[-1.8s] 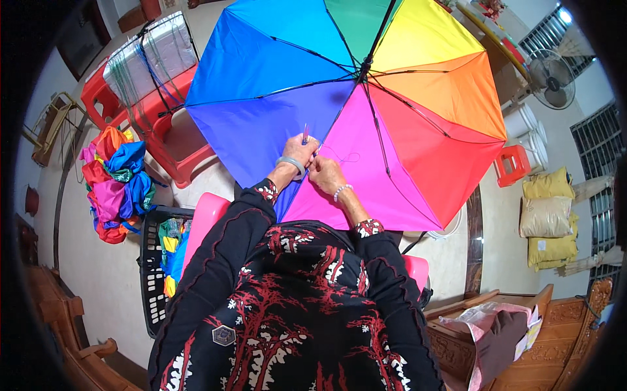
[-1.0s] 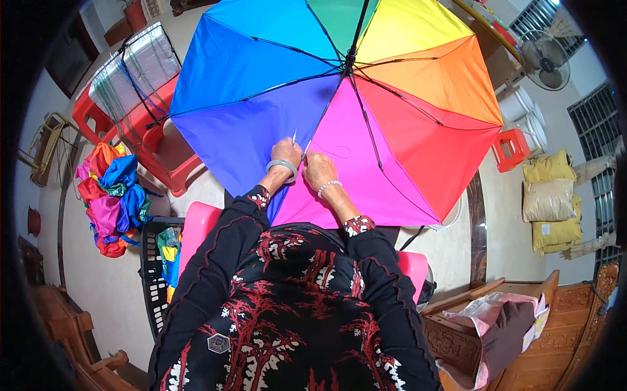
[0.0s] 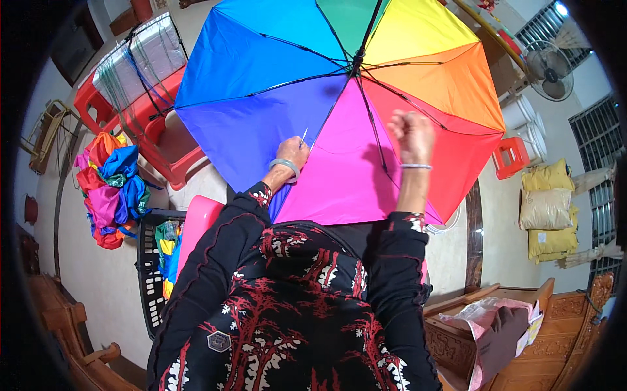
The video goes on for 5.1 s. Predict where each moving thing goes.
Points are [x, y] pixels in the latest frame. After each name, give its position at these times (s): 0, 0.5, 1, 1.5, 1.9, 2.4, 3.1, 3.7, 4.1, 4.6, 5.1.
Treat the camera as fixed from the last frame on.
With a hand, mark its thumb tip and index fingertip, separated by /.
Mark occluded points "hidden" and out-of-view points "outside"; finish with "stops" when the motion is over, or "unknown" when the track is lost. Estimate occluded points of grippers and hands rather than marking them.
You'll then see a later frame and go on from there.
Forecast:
small thread snips: [302, 141] [296, 135] [294, 135] [296, 135] [295, 135] [301, 138] [302, 142] [308, 147] [309, 142] [316, 149] [296, 132]
sewing needle with dark thread: [392, 119] [407, 138] [313, 151] [310, 148] [309, 146] [350, 141] [318, 144] [333, 148] [370, 141] [366, 139] [356, 144]
left hand: [302, 144]/[299, 148] [308, 140]/[304, 146] [306, 139]/[303, 144] [305, 138]/[301, 142] [304, 139]/[300, 142] [301, 142]/[296, 143] [303, 146]/[297, 146] [304, 149]/[298, 147] [306, 150]/[302, 146] [320, 155]/[315, 152] [307, 136]/[306, 142]
right hand: [407, 114]/[409, 115] [420, 132]/[421, 130] [314, 166]/[315, 161] [307, 157]/[309, 152] [307, 154]/[308, 152] [362, 133]/[360, 133] [321, 148]/[324, 146] [337, 154]/[339, 154] [364, 148]/[369, 149] [359, 144]/[364, 145] [357, 148]/[356, 147]

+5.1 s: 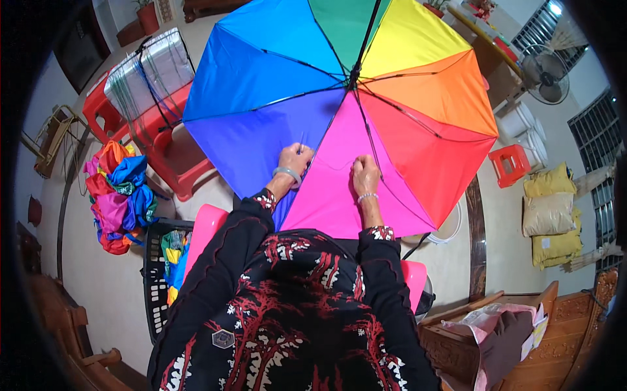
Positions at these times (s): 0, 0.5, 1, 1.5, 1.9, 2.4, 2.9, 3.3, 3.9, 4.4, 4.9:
small thread snips: [300, 148] [297, 149] [298, 148] [300, 151] [300, 151] [303, 152] [297, 153] [302, 152] [302, 154] [313, 162] [316, 165]
sewing needle with dark thread: [357, 159] [360, 162] [325, 162] [311, 165] [309, 164] [317, 164] [314, 165] [345, 149] [420, 151] [432, 155] [456, 165]
left hand: [310, 152]/[309, 157] [310, 150]/[308, 154] [310, 150]/[307, 155] [310, 153]/[307, 157] [309, 154]/[305, 158] [309, 151]/[307, 155] [303, 152]/[301, 156] [309, 158]/[304, 162] [307, 160]/[302, 164] [309, 168]/[307, 164] [311, 170]/[308, 166]
right hand: [358, 163]/[357, 162] [364, 160]/[364, 159] [332, 164]/[332, 161] [309, 168]/[309, 165] [308, 167]/[309, 165] [311, 167]/[310, 168] [315, 164]/[314, 165] [350, 146]/[350, 146] [442, 153]/[441, 151] [453, 161]/[452, 160] [473, 170]/[474, 171]

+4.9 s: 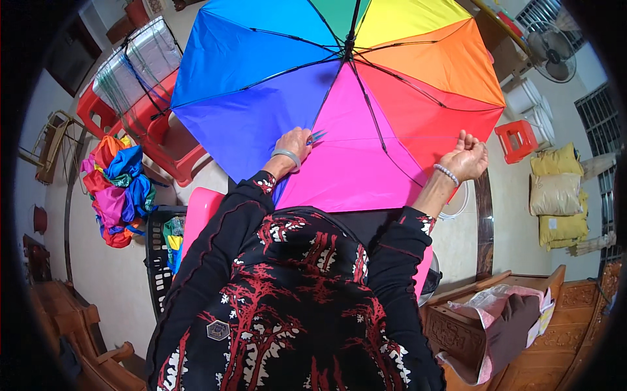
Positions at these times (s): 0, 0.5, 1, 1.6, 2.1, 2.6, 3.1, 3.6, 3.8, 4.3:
small thread snips: [315, 138] [295, 122] [299, 124] [310, 132] [318, 135] [314, 134] [295, 122] [307, 133] [300, 129] [296, 131]
sewing needle with dark thread: [462, 136] [332, 117] [314, 136] [315, 126] [342, 91] [467, 116] [340, 118] [324, 133] [317, 129] [350, 126]
left hand: [310, 143]/[307, 140] [304, 124]/[303, 124] [302, 126]/[303, 126] [316, 141]/[315, 144] [316, 143]/[310, 141] [318, 141]/[313, 138] [305, 125]/[306, 125] [307, 138]/[295, 133] [304, 136]/[292, 134] [298, 140]/[290, 133]
right hand: [481, 142]/[482, 142] [335, 118]/[335, 119] [315, 143]/[318, 141] [317, 132]/[316, 134] [349, 90]/[343, 90] [494, 115]/[489, 112] [342, 121]/[342, 120] [324, 138]/[327, 135] [319, 136]/[322, 132] [346, 129]/[349, 129]

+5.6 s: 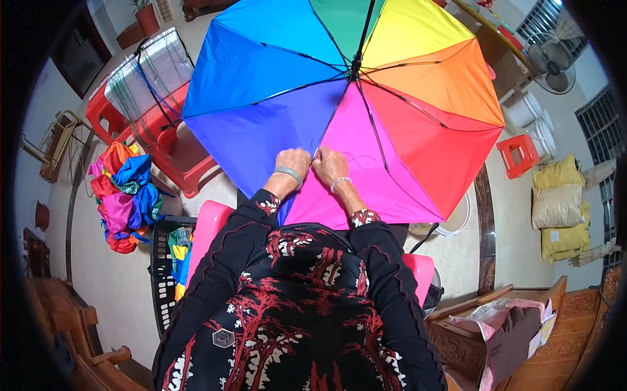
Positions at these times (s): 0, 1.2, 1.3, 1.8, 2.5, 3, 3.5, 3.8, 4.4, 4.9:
rainbow umbrella: [352, 82] [358, 81] [359, 81] [360, 81] [366, 87] [362, 85] stops
small thread snips: [305, 152] [283, 130] [275, 121] [313, 145] [305, 141] [326, 158] [329, 157] [328, 156] [314, 154] [309, 152]
sewing needle with dark thread: [319, 152] [328, 154] [324, 154] [332, 168] [390, 164] [412, 162] [496, 131] [436, 128] [355, 148] [345, 148]
left hand: [305, 159]/[302, 162] [268, 132]/[271, 129] [264, 123]/[265, 119] [308, 146]/[301, 144] [302, 145]/[293, 142] [323, 166]/[314, 159] [321, 160]/[319, 159] [322, 161]/[317, 159] [321, 163]/[320, 165] [314, 159]/[312, 165]
right hand: [319, 159]/[322, 158] [320, 170]/[325, 169] [325, 171]/[332, 170] [338, 172]/[338, 172] [405, 155]/[399, 159] [436, 151]/[433, 151] [516, 126]/[516, 126] [450, 120]/[448, 118] [349, 151]/[350, 154] [342, 150]/[344, 151]

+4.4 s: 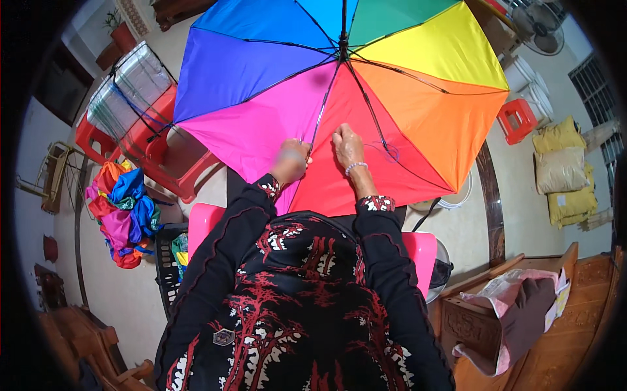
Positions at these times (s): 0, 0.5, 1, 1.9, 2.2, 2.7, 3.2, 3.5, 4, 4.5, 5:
small thread snips: [301, 141] [295, 140] [292, 139] [293, 138] [291, 138] [285, 137] [286, 137] [283, 136] stops
sewing needle with dark thread: [340, 128] [331, 129] [314, 138] [311, 140] [313, 139] [314, 141] [312, 141] [311, 141] stops
left hand: [309, 149]/[309, 152] [301, 146]/[301, 152] [301, 143]/[302, 151] [305, 141]/[308, 148] [299, 141]/[303, 144] [296, 141]/[299, 145] [296, 140]/[298, 144] stops
right hand: [335, 133]/[337, 135] [328, 133]/[330, 133] [317, 143]/[317, 143] stops

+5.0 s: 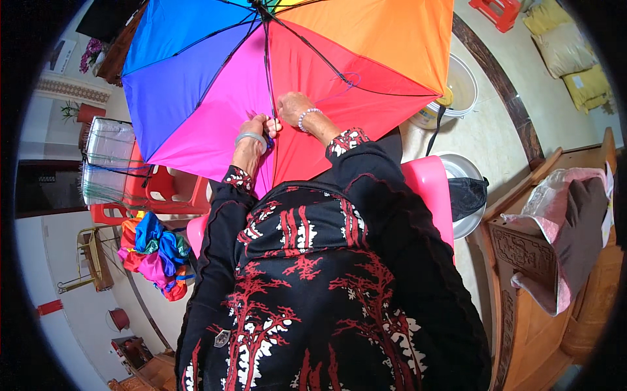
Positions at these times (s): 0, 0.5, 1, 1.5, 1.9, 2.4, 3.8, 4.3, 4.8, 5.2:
small thread snips: [251, 116] [257, 114] [256, 116] [254, 118] [251, 117] [253, 116] [257, 114] [265, 114] [270, 109] [283, 107]
sewing needle with dark thread: [277, 107] [276, 110] [279, 110] [281, 109] [281, 106] [277, 108] [275, 107] [283, 111] [294, 56] [364, 22]
left hand: [263, 113]/[268, 116] [267, 113]/[273, 117] [269, 114]/[274, 117] [265, 115]/[270, 118] [264, 114]/[269, 117] [265, 115]/[270, 118] [267, 113]/[273, 116] [276, 114]/[281, 119] [281, 109]/[285, 115] [292, 109]/[289, 118]
right hand: [282, 109]/[282, 109] [280, 113]/[281, 112] [282, 110]/[283, 110] [285, 109]/[286, 109] [282, 107]/[284, 108] [279, 108]/[282, 109] [281, 107]/[280, 109] [284, 108]/[287, 110] [298, 49]/[298, 49] outside

